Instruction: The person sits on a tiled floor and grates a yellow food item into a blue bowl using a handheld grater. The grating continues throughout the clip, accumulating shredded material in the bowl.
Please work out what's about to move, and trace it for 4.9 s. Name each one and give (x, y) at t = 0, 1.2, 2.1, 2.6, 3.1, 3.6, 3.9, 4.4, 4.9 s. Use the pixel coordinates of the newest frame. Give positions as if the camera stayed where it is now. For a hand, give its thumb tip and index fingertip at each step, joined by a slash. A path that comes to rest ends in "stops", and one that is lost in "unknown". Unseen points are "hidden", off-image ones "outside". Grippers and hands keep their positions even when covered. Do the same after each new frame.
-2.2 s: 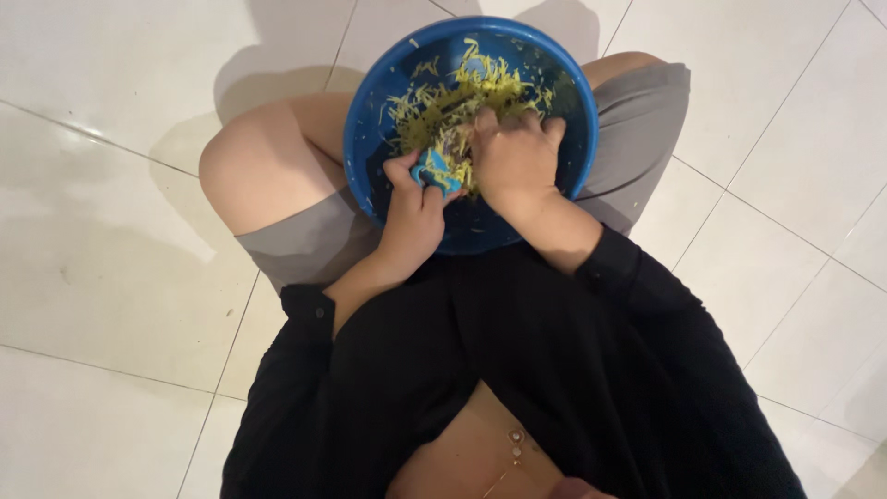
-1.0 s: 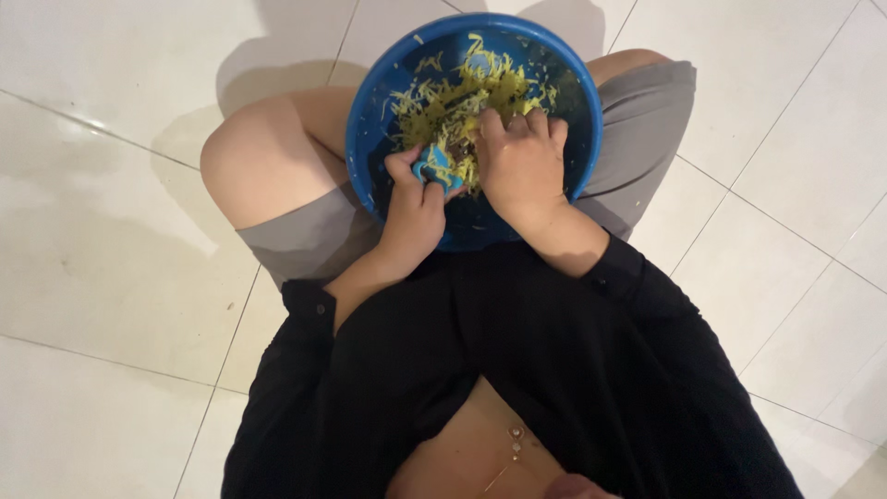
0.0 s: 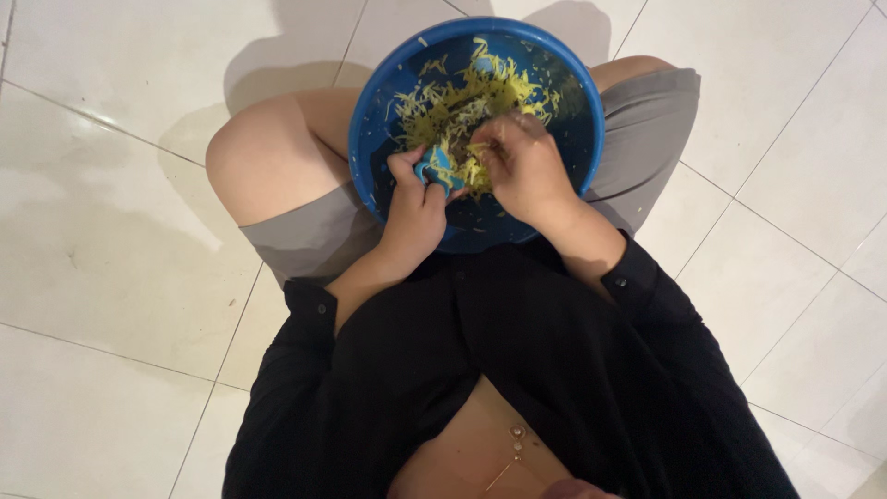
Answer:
small yellow food piece: (478, 148) (468, 145) (474, 141) (484, 138) (480, 141) (473, 148) (467, 147) (495, 140) (528, 131)
right hand: (482, 150)/(480, 138) (466, 146)/(496, 144) (486, 146)/(485, 119) (486, 140)/(499, 126) (483, 141)/(509, 140) (476, 150)/(484, 138) (472, 149)/(478, 140) (468, 141)/(478, 131) (530, 133)/(542, 135)

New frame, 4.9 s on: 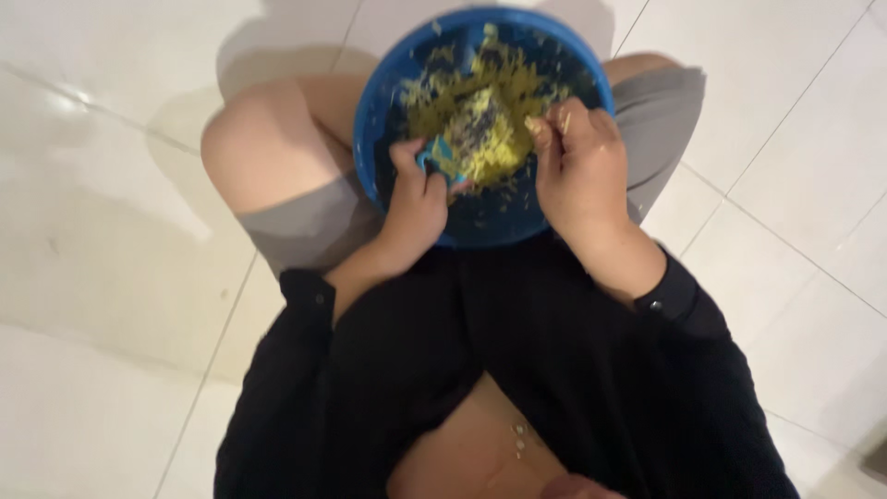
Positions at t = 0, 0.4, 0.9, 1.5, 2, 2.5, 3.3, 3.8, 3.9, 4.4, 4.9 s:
metal grater with blue handle: (468, 134) (446, 114) (442, 117) (446, 120) (452, 126) stops
small yellow food piece: (532, 125) hidden hidden hidden (484, 140) (483, 128) hidden hidden hidden hidden hidden
left hand: (437, 177)/(426, 150) (423, 164)/(407, 129) (421, 167)/(402, 132) (420, 169)/(403, 133) (426, 167)/(411, 136) (430, 167)/(417, 136) stops
right hand: (534, 127)/(546, 130) (489, 191)/(487, 180) (458, 204)/(452, 192) (467, 201)/(468, 197) (484, 151)/(488, 138) (481, 134)/(494, 120) (467, 140)/(484, 146) (467, 139)/(474, 146) (474, 137)/(478, 139) (464, 141)/(478, 143) (472, 127)/(484, 134)

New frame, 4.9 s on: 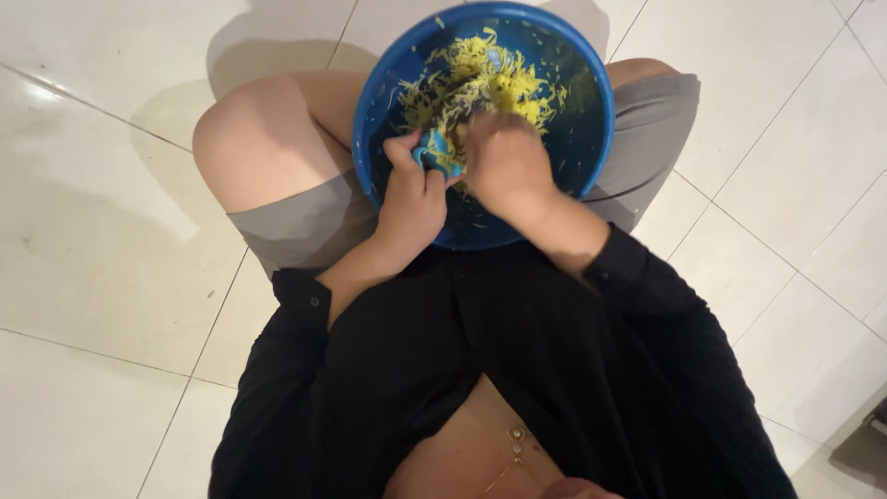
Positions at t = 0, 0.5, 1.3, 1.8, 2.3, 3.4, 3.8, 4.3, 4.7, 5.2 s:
right hand: (472, 126)/(483, 133) (469, 132)/(478, 137) (467, 130)/(476, 133) (467, 128)/(476, 133) (468, 138)/(472, 140) (479, 132)/(475, 131) (476, 133)/(475, 129) (476, 132)/(475, 127) (464, 152)/(460, 145) (471, 132)/(471, 132)

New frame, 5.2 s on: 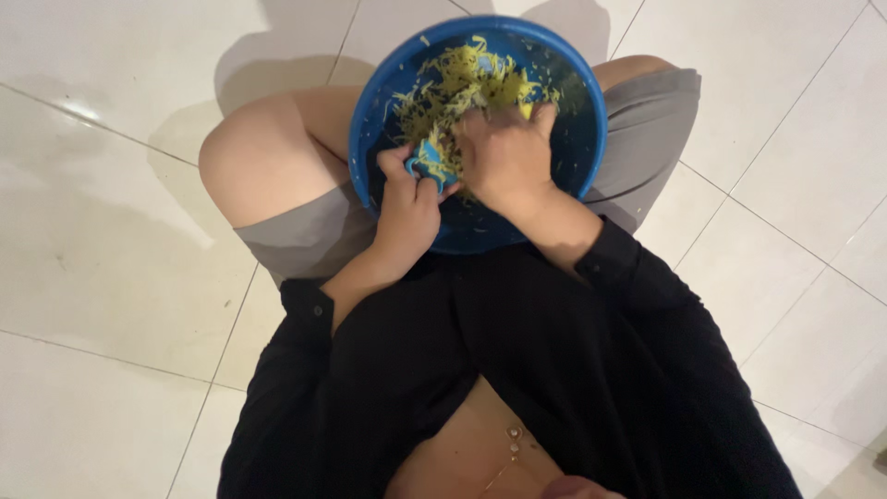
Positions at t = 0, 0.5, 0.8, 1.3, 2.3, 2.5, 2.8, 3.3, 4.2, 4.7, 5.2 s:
right hand: (467, 135)/(467, 135) (468, 137)/(469, 133) (466, 137)/(468, 127) (465, 138)/(465, 138) (464, 147)/(458, 144) (459, 149)/(456, 143) (488, 132)/(486, 129) (465, 154)/(457, 126) (495, 139)/(497, 130) (481, 155)/(481, 139) (477, 147)/(478, 140)

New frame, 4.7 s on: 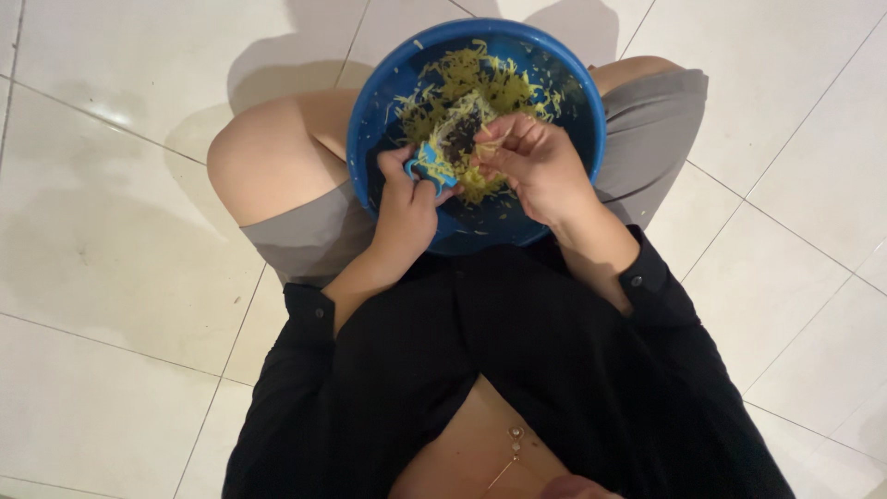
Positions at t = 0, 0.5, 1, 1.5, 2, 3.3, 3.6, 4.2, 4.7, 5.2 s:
left hand: (429, 177)/(418, 149) (429, 177)/(417, 148) (430, 179)/(419, 150) (429, 177)/(416, 152) (430, 175)/(417, 146) (431, 173)/(418, 150) (432, 172)/(419, 148) (431, 174)/(415, 145) (450, 175)/(436, 171) (430, 172)/(416, 145)
right hand: (480, 154)/(480, 138) (477, 146)/(477, 138) (481, 142)/(480, 141) (478, 136)/(479, 134) (477, 139)/(478, 141) (474, 138)/(472, 137) (475, 140)/(468, 140) (469, 153)/(462, 148) (478, 144)/(469, 141) (486, 123)/(480, 119)

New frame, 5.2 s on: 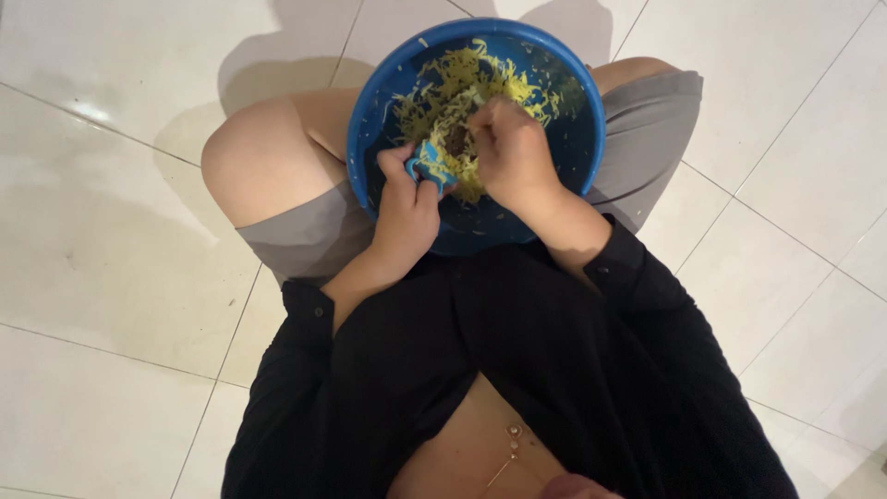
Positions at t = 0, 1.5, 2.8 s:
metal grater with blue handle: (450, 140) (455, 110) (445, 95)
left hand: (429, 176)/(414, 149) (428, 164)/(406, 131) (407, 120)/(405, 88)
right hand: (483, 127)/(477, 122) (530, 151)/(507, 112) (532, 128)/(527, 117)

